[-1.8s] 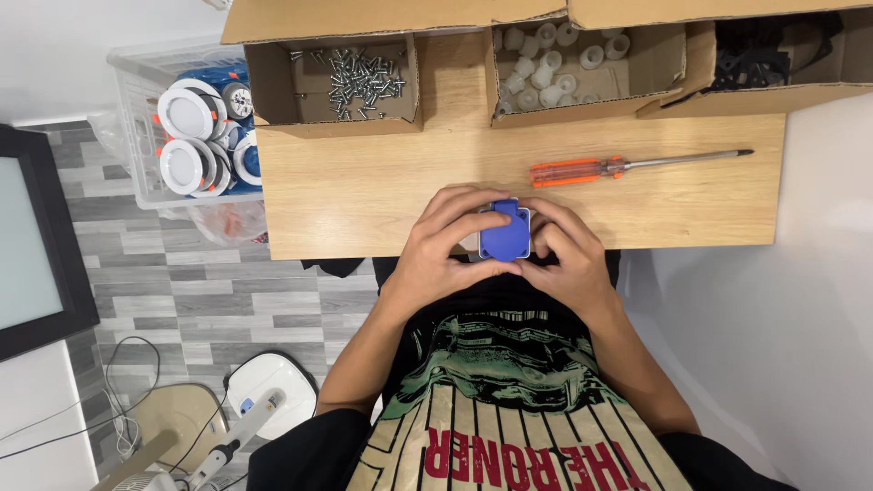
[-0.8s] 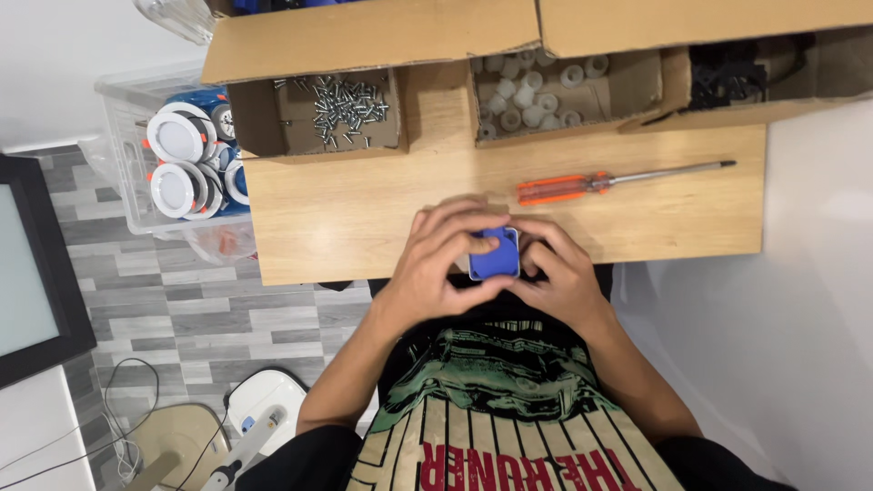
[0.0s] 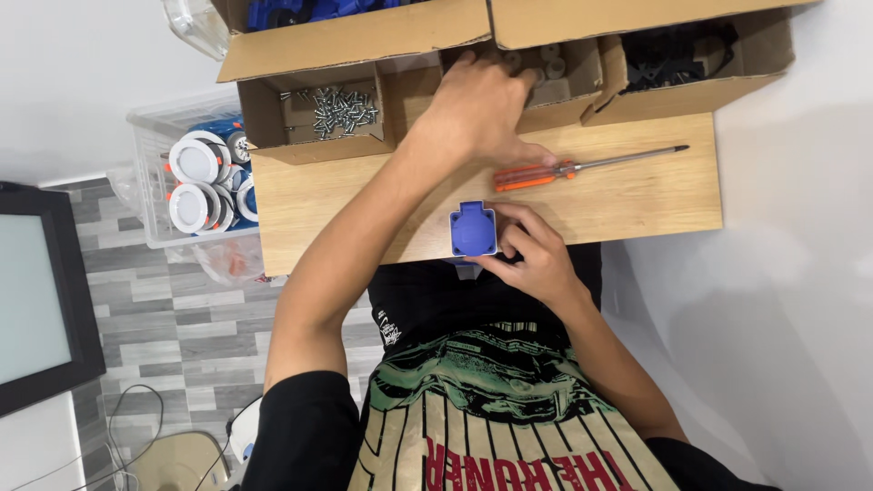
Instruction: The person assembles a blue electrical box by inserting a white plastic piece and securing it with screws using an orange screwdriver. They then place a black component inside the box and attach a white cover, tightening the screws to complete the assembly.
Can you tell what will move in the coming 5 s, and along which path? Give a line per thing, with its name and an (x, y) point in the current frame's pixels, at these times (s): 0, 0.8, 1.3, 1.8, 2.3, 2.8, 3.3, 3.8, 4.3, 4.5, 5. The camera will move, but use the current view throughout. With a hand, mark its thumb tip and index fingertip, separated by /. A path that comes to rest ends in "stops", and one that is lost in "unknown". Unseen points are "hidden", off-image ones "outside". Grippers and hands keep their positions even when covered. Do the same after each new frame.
white plastic threaded plug: hidden hidden hidden (393, 211) (399, 224) (419, 235) (424, 224) (442, 222) (445, 225) stops
left hand: (556, 164)/(520, 94) (552, 158)/(512, 99) (546, 166)/(534, 108) (422, 232)/(398, 206) (402, 212)/(418, 210) (443, 231)/(444, 204) (430, 228)/(426, 217) (447, 232)/(443, 214) (451, 235)/(451, 220) stops
right hand: (470, 255)/(517, 259) (468, 254)/(516, 260) (466, 258)/(501, 235) (446, 262)/(455, 212) (459, 257)/(482, 192) (477, 252)/(488, 196) (487, 250)/(492, 203) (487, 252)/(489, 210) (484, 254)/(482, 220) stops

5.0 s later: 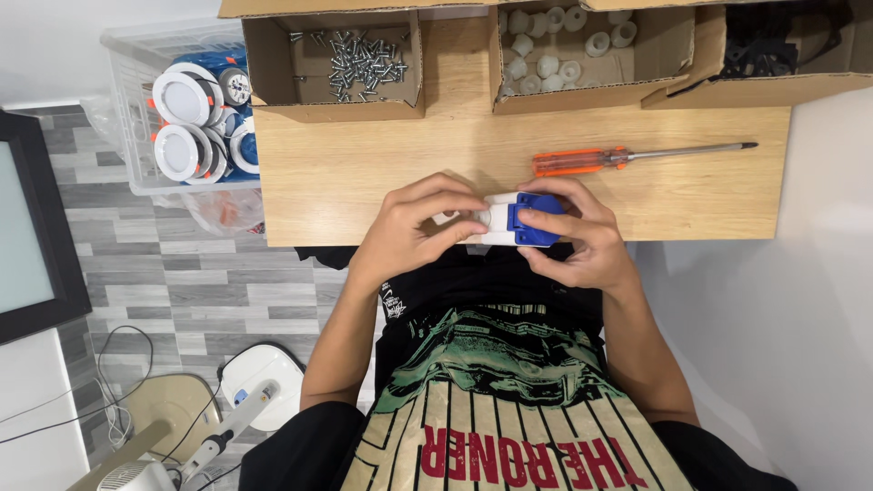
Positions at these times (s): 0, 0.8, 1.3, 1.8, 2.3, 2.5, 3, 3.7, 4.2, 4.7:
left hand: (492, 230)/(495, 209) (470, 224)/(489, 236) (479, 234)/(488, 219) (484, 236)/(488, 215) (475, 229)/(488, 228) (479, 227)/(486, 222) (497, 256)/(507, 218) (504, 246)/(501, 208) (512, 257)/(508, 202) (510, 262)/(503, 209)
right hand: (520, 246)/(521, 214) (518, 247)/(518, 212) (517, 248)/(515, 213) (515, 248)/(512, 215) (515, 248)/(512, 214) (514, 250)/(510, 217) (510, 247)/(505, 220) (509, 244)/(502, 220) (576, 181)/(576, 144) (602, 166)/(620, 147)

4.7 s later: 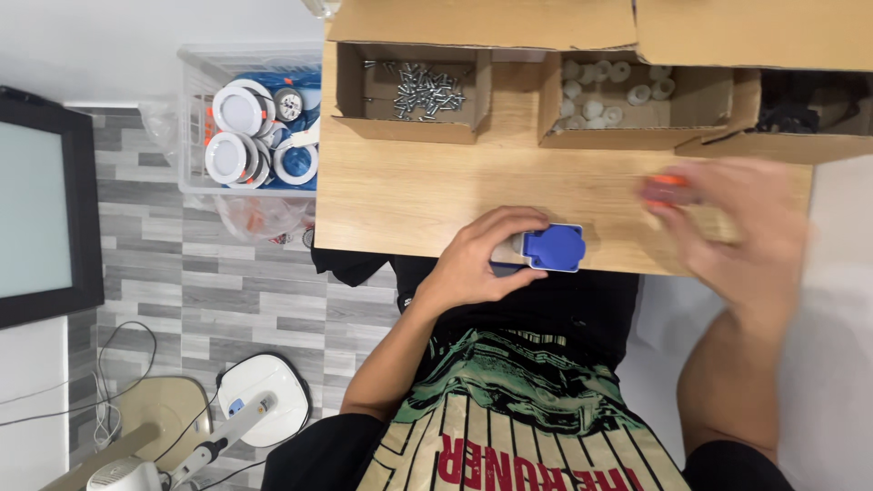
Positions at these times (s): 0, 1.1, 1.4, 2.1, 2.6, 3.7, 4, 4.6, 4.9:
orange screwdriver: (675, 190) (491, 85) (614, 117) (720, 248) (718, 267) (778, 281) (763, 251) (690, 230) (678, 229)
small silver screw: hidden hidden (452, 95) (523, 219) (529, 234) (584, 237) (607, 239) (621, 240) (620, 239)
left hand: (548, 276)/(547, 227) (542, 276)/(541, 228) (540, 287)/(540, 228) (529, 229)/(525, 205) (531, 238)/(528, 229) (585, 290)/(563, 230) (582, 282)/(570, 236) (574, 279)/(569, 238) (574, 280)/(568, 238)
right hand: (643, 195)/(662, 179) (503, 100)/(513, 81) (648, 128)/(759, 121) (787, 269)/outside (781, 289)/outside outside (841, 272)/(864, 237) (716, 253)/(844, 193) (646, 248)/(808, 181)

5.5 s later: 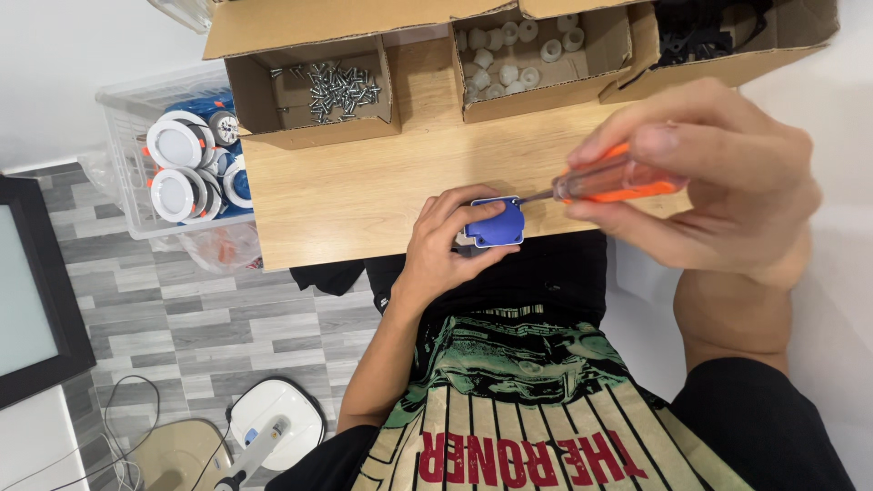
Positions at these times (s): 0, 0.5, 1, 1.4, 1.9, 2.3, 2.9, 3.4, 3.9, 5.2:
orange screwdriver: (577, 185) (579, 194) (581, 193) (575, 192) (574, 211) (573, 194) (565, 202) (564, 203) (561, 212) (569, 207)
right hand: (577, 199)/(638, 141) (603, 214)/(636, 158) (626, 207)/(645, 134) (561, 198)/(628, 157) (634, 207)/(625, 189) (543, 203)/(605, 161) (552, 239)/(622, 164) (584, 211)/(589, 192) (538, 253)/(562, 185) (608, 227)/(585, 181)

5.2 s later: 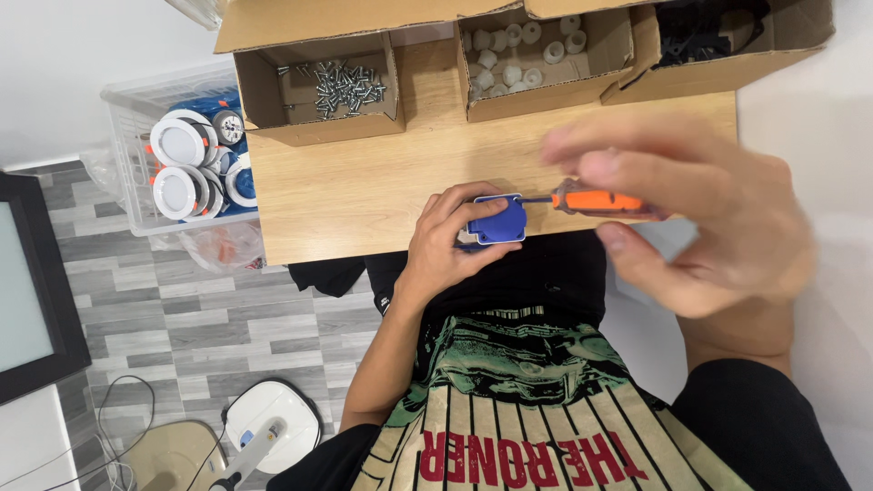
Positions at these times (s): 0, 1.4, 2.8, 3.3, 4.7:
orange screwdriver: (573, 198) (566, 206) (657, 163) (405, 78) (602, 216)
left hand: (519, 247)/(505, 205) (519, 248)/(505, 204) (514, 247)/(494, 205) (508, 246)/(498, 204) (401, 207)/(377, 185)
right hand: (611, 219)/(589, 171) (590, 210)/(587, 192) (719, 171)/(745, 121) (407, 97)/(444, 77) (654, 221)/(759, 226)

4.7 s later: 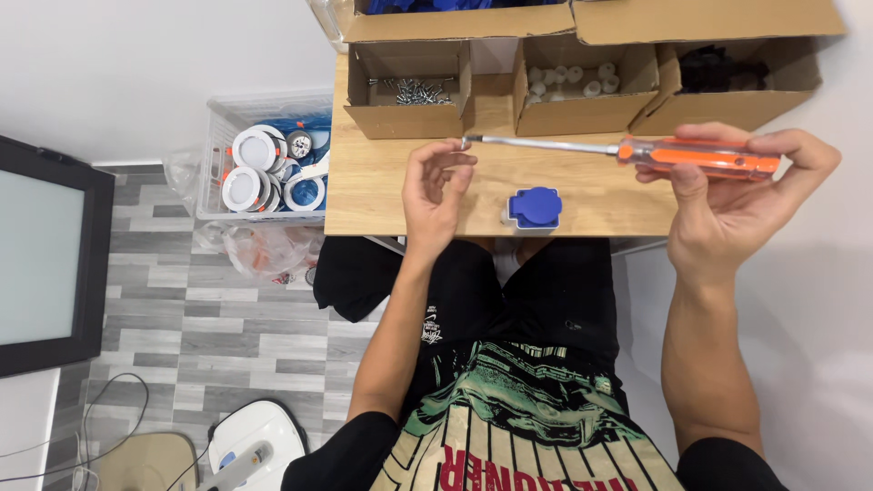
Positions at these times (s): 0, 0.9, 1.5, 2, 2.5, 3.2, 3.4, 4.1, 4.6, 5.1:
orange screwdriver: (638, 151) (664, 218) (688, 207) (666, 171) (624, 137) (633, 130) (630, 130) (635, 132) (632, 136) (625, 137)
small silver screw: (467, 140) (497, 217) (557, 249) (569, 221) (570, 192) (571, 174) stops
left hand: (468, 168)/(451, 148) (496, 215)/(497, 209) (549, 241)/(543, 205) (544, 227)/(561, 198) (550, 212)/(555, 177) (521, 219)/(552, 171) (527, 221)/(551, 173) stops
right hand: (679, 152)/(760, 149) (707, 225)/(785, 203) (730, 195)/(826, 146) (692, 163)/(763, 105) (610, 134)/(671, 61) (631, 139)/(661, 49) (602, 135)/(658, 60) (635, 140)/(670, 59) (613, 134)/(654, 53) (593, 147)/(670, 60)

